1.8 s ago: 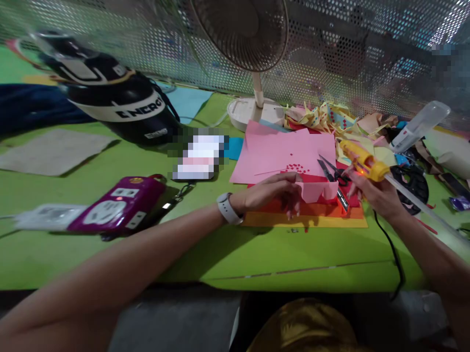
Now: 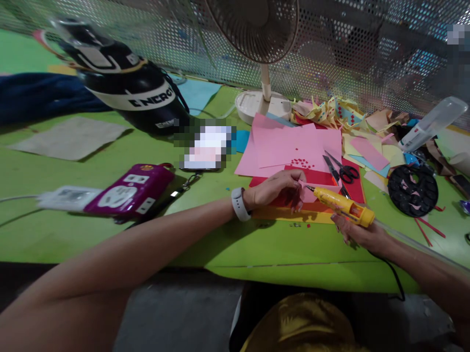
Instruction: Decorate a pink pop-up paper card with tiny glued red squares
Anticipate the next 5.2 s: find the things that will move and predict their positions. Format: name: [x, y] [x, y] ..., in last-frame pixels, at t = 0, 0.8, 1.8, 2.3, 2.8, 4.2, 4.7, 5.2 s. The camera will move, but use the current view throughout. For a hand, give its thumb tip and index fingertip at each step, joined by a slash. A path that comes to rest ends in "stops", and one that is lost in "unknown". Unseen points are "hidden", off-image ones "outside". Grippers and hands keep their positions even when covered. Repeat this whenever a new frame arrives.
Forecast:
pink pop-up paper card: [308, 195] [309, 195] [310, 192] [318, 192] stops
yellow hot glue gun: [344, 205] [343, 206] [341, 206] [403, 188] [410, 201] [407, 197] stops
right hand: [328, 223]/[340, 227] [328, 223]/[338, 226] [329, 223]/[340, 225] [395, 198]/[403, 190] [414, 204]/[416, 196] [373, 137]/[372, 138] [371, 132]/[372, 136] [355, 145]/[355, 152]

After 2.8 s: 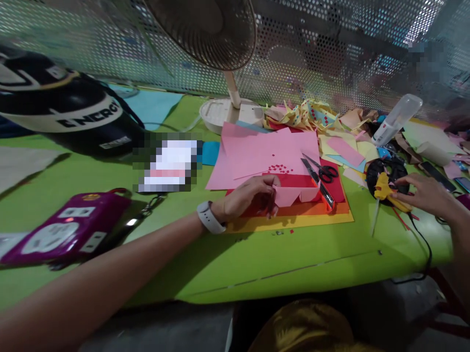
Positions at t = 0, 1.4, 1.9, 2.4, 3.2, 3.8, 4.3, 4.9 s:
metal tweezers: hidden [335, 138] [336, 145] [336, 142] [310, 162] [307, 166] [312, 163] [315, 170]
tiny red paper square: hidden hidden hidden hidden hidden hidden [283, 171] [271, 182]
left hand: [274, 194]/[275, 193] [276, 195]/[275, 194] [276, 196]/[275, 194] [277, 196]/[273, 198] [273, 195]/[270, 202] [274, 195]/[271, 203] [274, 193]/[270, 201] [270, 189]/[268, 193]
right hand: [391, 193]/[392, 186] [346, 135]/[345, 136] [344, 131]/[345, 134] [331, 145]/[332, 151] [301, 164]/[303, 164] [298, 170]/[298, 170] [302, 163]/[303, 164] [305, 173]/[303, 172]

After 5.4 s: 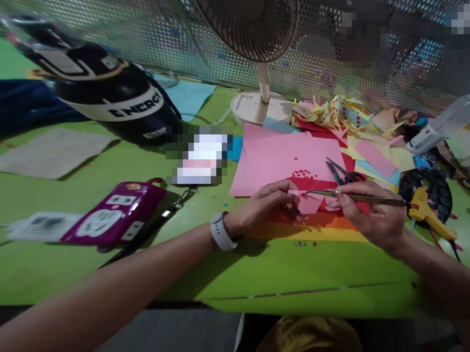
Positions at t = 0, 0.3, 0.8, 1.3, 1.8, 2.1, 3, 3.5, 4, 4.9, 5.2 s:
pink pop-up paper card: [315, 202] [314, 202] [313, 204] [315, 203] [311, 214] [313, 217] [310, 217] [312, 213] [318, 193] stops
metal tweezers: [355, 198] [354, 198] [352, 202] [356, 198] [329, 195] [330, 197] [327, 195] [331, 194] [344, 177] [355, 188] [355, 188]
tiny red paper square: [305, 197] [305, 196] [302, 198] hidden hidden hidden hidden hidden [312, 187] [306, 182] [307, 182]
left hand: [299, 197]/[296, 199] [298, 198]/[295, 200] [305, 196]/[298, 203] [306, 199]/[298, 205] [311, 211]/[302, 211] [312, 216]/[304, 215] [313, 211]/[301, 211] [311, 206]/[300, 209] [305, 199]/[299, 202] [308, 197]/[306, 202] [310, 198]/[306, 204]
right hand: [339, 197]/[332, 196] [337, 198]/[331, 200] [336, 202]/[329, 202] [341, 198]/[333, 191] [312, 208]/[307, 191] [312, 210]/[308, 193] [314, 209]/[304, 193] [316, 207]/[309, 194] [327, 194]/[322, 177] [403, 199]/[390, 179] [428, 219]/[429, 203]

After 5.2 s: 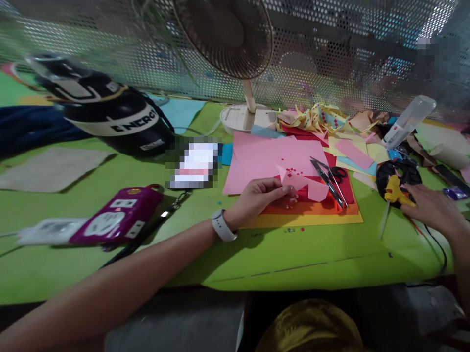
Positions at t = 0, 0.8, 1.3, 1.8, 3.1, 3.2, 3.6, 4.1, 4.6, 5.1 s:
pink pop-up paper card: [303, 185] [305, 183] [306, 183] [297, 180] [302, 181] [302, 181] [302, 181] [299, 184] [297, 174] [261, 133]
yellow hot glue gun: [397, 192] [400, 182] [340, 185] [325, 201] [326, 202] [326, 202] [326, 202] [324, 210] [388, 190] [392, 194]
tiny red paper square: [290, 175] [291, 174] [292, 175] [292, 176] [295, 178] [295, 178] [295, 178] [296, 180] [284, 164] [240, 128]
left hand: [293, 188]/[291, 194] [293, 187]/[296, 192] [294, 188]/[296, 193] [294, 190]/[298, 192] [294, 191]/[301, 192] [294, 192]/[301, 192] [295, 192]/[301, 192] [295, 192]/[301, 194] [285, 177]/[286, 182] [251, 145]/[251, 149]
right hand: [403, 201]/[404, 188] [401, 189]/[407, 181] [330, 200]/[338, 197] [317, 214]/[328, 211] [317, 213]/[331, 212] [317, 213]/[332, 212] [318, 213]/[331, 212] [320, 215]/[328, 213] [383, 198]/[389, 190] [389, 190]/[390, 187]

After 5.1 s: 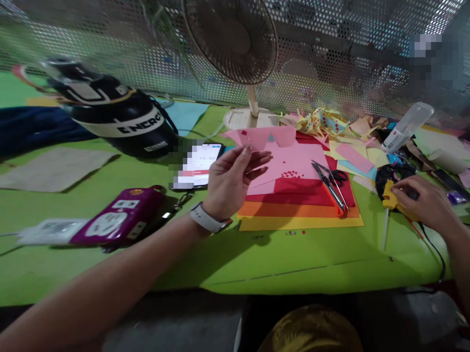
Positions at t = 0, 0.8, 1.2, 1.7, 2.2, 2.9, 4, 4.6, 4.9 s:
pink pop-up paper card: [264, 137] [275, 149] [277, 151] [279, 154] [278, 155] [278, 156] [280, 156] [295, 174] [295, 175]
metal tweezers: [336, 187] [335, 188] [340, 184] [331, 170] [324, 165] [323, 163] [351, 148] [323, 160] [324, 162]
tiny red paper square: [245, 132] [257, 143] [260, 145] [261, 147] [261, 148] [261, 150] [266, 155] [282, 169] [283, 170]
tiny red paper square: hidden hidden hidden hidden hidden hidden [320, 157] [286, 175] [286, 176]
left hand: [255, 148]/[255, 152] [264, 156]/[264, 160] [267, 158]/[268, 163] [267, 160]/[268, 165] [268, 161]/[268, 166] [268, 162]/[267, 166] [274, 168]/[275, 171] [287, 183]/[291, 184] [288, 185]/[291, 186]
right hand: [389, 193]/[390, 191] [334, 189]/[340, 193] [341, 185]/[345, 187] [334, 171]/[337, 165] [315, 170]/[320, 173] [314, 161]/[317, 164] [342, 141]/[341, 148] [318, 154]/[318, 161] [317, 154]/[318, 161]

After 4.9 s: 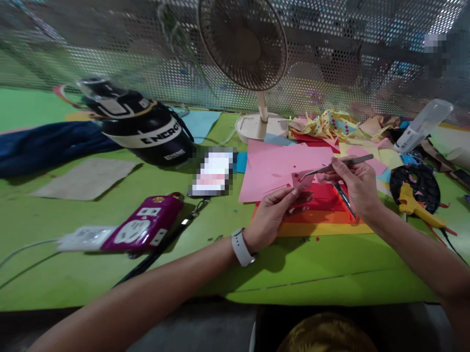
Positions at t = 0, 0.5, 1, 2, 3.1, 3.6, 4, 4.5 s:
pink pop-up paper card: [308, 180] [308, 180] [309, 181] [308, 181] [309, 182] [311, 179] [313, 184] [309, 194]
metal tweezers: [339, 166] [339, 166] [339, 166] [344, 169] [343, 170] [354, 162] [341, 181] [328, 168]
tiny red paper square: [296, 175] [297, 175] [297, 176] [296, 175] [296, 175] [296, 175] [302, 181] [302, 188]
tiny red paper square: [300, 181] [300, 180] [301, 180] [300, 180] [299, 180] [300, 180] [307, 186] [305, 194]
left hand: [302, 191]/[305, 191] [303, 191]/[304, 192] [303, 192]/[304, 192] [302, 193]/[304, 192] [302, 192]/[305, 191] [303, 192]/[305, 192] [306, 197]/[309, 198] [309, 200]/[302, 205]
right hand: [331, 158]/[332, 165] [330, 160]/[331, 166] [330, 160]/[333, 167] [332, 167]/[334, 170] [331, 169]/[334, 171] [345, 157]/[346, 161] [328, 171]/[321, 168] [317, 186]/[318, 189]

